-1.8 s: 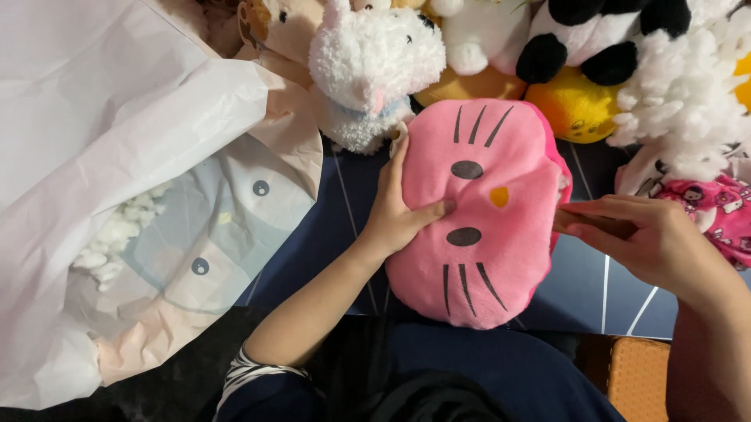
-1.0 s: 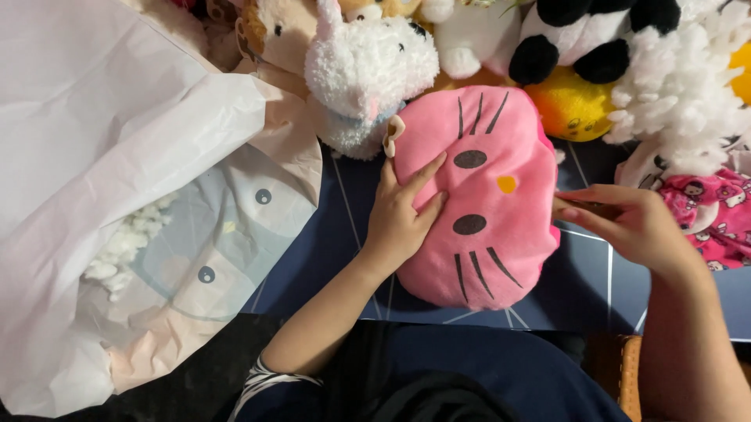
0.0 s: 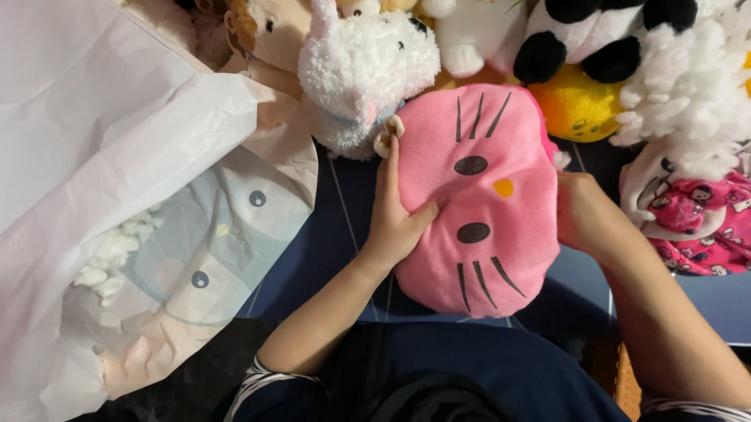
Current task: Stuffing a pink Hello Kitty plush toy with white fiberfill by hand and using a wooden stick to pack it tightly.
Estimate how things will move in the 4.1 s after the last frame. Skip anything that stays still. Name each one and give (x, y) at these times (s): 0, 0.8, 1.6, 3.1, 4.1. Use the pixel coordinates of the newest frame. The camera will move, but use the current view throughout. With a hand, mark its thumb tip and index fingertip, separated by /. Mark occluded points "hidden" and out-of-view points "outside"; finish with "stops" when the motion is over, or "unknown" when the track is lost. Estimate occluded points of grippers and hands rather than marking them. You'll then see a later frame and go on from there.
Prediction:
pink Hello Kitty plush: (476, 199) (473, 209) (460, 214) (457, 209) (463, 215)
wooden stick: (585, 209) (584, 218) (580, 236) (585, 203) (566, 204)
left hand: (447, 199)/(397, 134) (416, 201)/(390, 145) (415, 199)/(387, 141) (419, 192)/(389, 133) (430, 194)/(392, 134)
right hand: (539, 219)/(527, 204) (584, 234)/(571, 214) (587, 255)/(592, 226) (619, 192)/(631, 192) (543, 195)/(549, 195)

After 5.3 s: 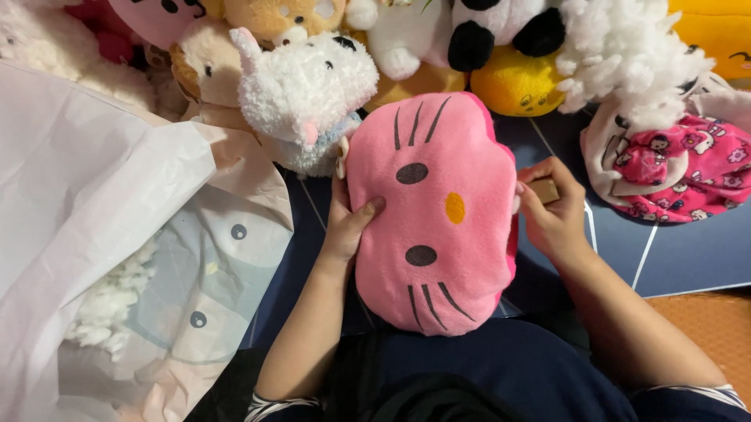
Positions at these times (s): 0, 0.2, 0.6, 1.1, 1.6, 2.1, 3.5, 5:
wooden stick: (540, 191) (568, 187) (624, 195) (544, 199) (639, 176) (555, 169) (545, 192) (556, 187)
left hand: (385, 199)/(352, 150) (380, 200)/(352, 150) (378, 201)/(350, 149) (383, 198)/(345, 151) (378, 199)/(352, 152) (386, 204)/(357, 150) (384, 203)/(339, 154) (393, 213)/(347, 153)
right hand: (509, 185)/(520, 182) (610, 167)/(622, 165) outside/(716, 182) (513, 184)/(526, 191) outside/(721, 174) (530, 163)/(536, 161) (526, 193)/(528, 184) (563, 179)/(563, 179)

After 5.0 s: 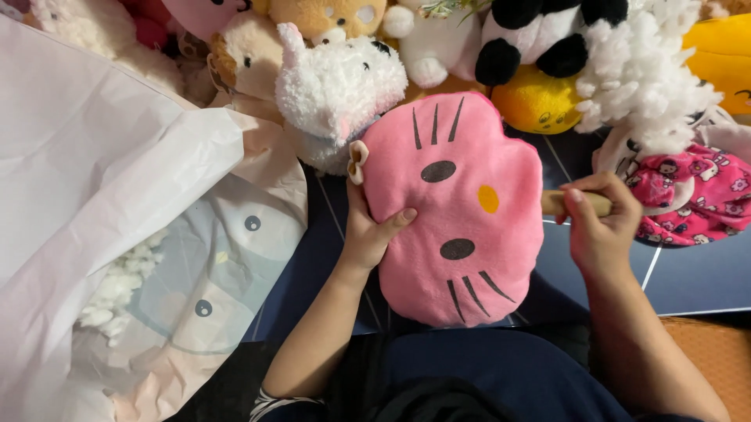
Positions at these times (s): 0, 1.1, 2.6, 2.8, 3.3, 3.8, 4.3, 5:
wooden stick: (563, 203) (531, 192) (624, 161) (588, 180) (641, 174) (628, 229) (726, 172) (696, 213)
left hand: (412, 213)/(372, 154) (425, 213)/(373, 158) (424, 196)/(365, 144) (427, 206)/(371, 149) (394, 202)/(351, 146) (401, 209)/(357, 140) (394, 207)/(363, 141) (400, 203)/(365, 139)
right hand: (570, 195)/(570, 195) (518, 183)/(515, 178) (594, 142)/(613, 140) (509, 171)/(520, 168) (689, 126)/(706, 127) (542, 172)/(557, 167) (747, 117)/outside (650, 145)/(668, 156)

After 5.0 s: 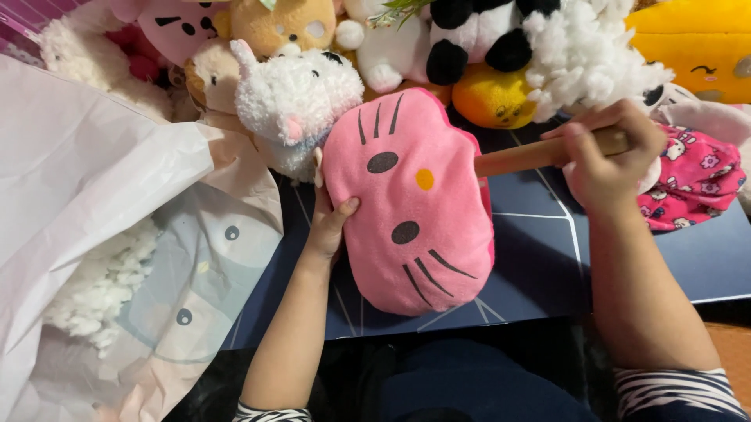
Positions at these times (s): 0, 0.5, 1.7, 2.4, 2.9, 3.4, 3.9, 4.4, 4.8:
pink Hello Kitty plush: (410, 202) (407, 201) (399, 201) (424, 210) (415, 194) (407, 181) (401, 185) (391, 192) (393, 197)
wooden stick: (540, 155) (501, 155) (462, 238) stops
large clump of white fiberfill: (589, 64) (589, 64) (589, 64) (589, 64) (589, 64) (646, 18) (526, 59) (384, 159) (414, 159)
left hand: (357, 203)/(328, 151) (357, 201)/(320, 150) (340, 200)/(312, 154) (315, 204)/(287, 153) (299, 198)/(302, 175) (298, 201)/(294, 176) (295, 199)/(293, 177) (281, 191)/(294, 184) (275, 194)/(293, 193)
right hand: (575, 131)/(591, 138) (512, 137)/(516, 139) (489, 235)/(485, 184) (530, 208)/(502, 162) (584, 79)/(625, 35) (689, 44)/(705, 16) (537, 97)/(532, 62) (415, 175)/(414, 177) (436, 177)/(451, 176)

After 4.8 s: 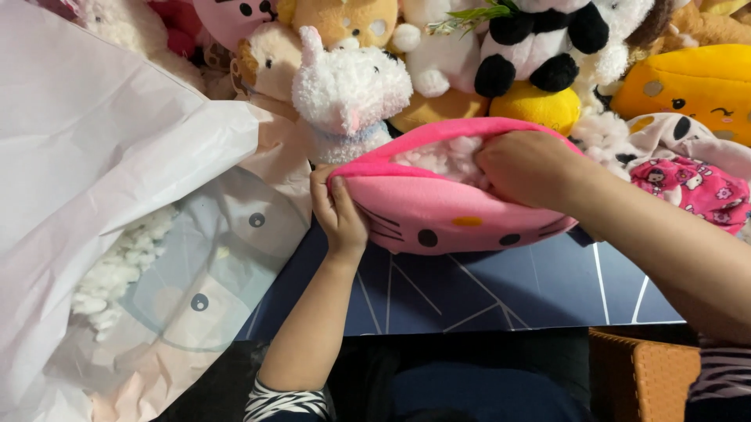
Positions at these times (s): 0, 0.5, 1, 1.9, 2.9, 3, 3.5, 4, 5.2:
pink Hello Kitty plush: (455, 190) (460, 185) (454, 215) (469, 209) (460, 172) (459, 173) (458, 175) (461, 182) (466, 180)
small clump of white fiberfill: (603, 141) (603, 141) (603, 141) (603, 141) (595, 119) (594, 119) (679, 70) (422, 149) hidden
left hand: (334, 176)/(349, 177) (345, 180)/(350, 170) (317, 178)/(327, 174) (328, 203)/(344, 201) (334, 175)/(344, 167) (334, 176)/(343, 169) (335, 176)/(343, 171) (333, 189)/(345, 185) (339, 186)/(353, 183)
right hand: (484, 176)/(497, 178) (444, 250)/(427, 181) (462, 238)/(488, 207) (485, 219)/(538, 201) (565, 140)/(580, 133) (563, 146)/(577, 144) (703, 71)/(700, 72) (420, 168)/(422, 157) (413, 186)/(405, 176)

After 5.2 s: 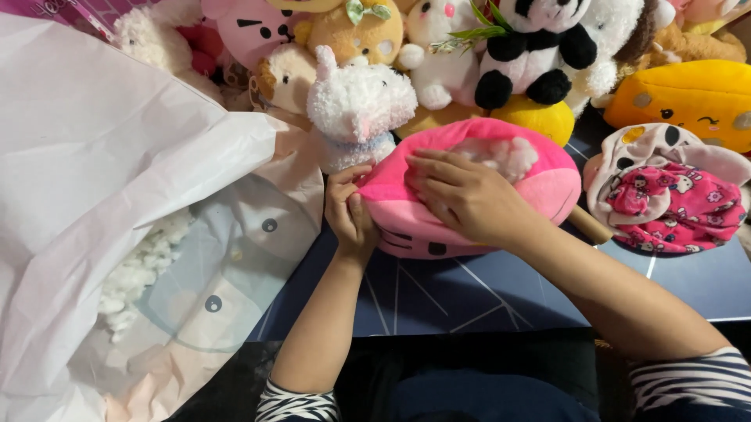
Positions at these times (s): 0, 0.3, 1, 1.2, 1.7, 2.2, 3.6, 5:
wooden stick: (588, 225) (588, 225) (588, 225) (588, 225) (588, 225) (643, 181) (589, 150) (436, 207)
left hand: (352, 194)/(364, 193) (400, 207)/(390, 164) (376, 184)/(378, 176) (377, 191)/(377, 181) (382, 195)/(381, 180) (391, 185)/(388, 178) (390, 194)/(396, 181) (382, 201)/(398, 189)
right hand: (421, 193)/(412, 184) (422, 206)/(430, 202) (478, 205)/(508, 130) (418, 232)/(446, 198) (600, 194)/(599, 172) (669, 213)/(671, 186) (700, 101)/(685, 100) (421, 202)/(426, 203)

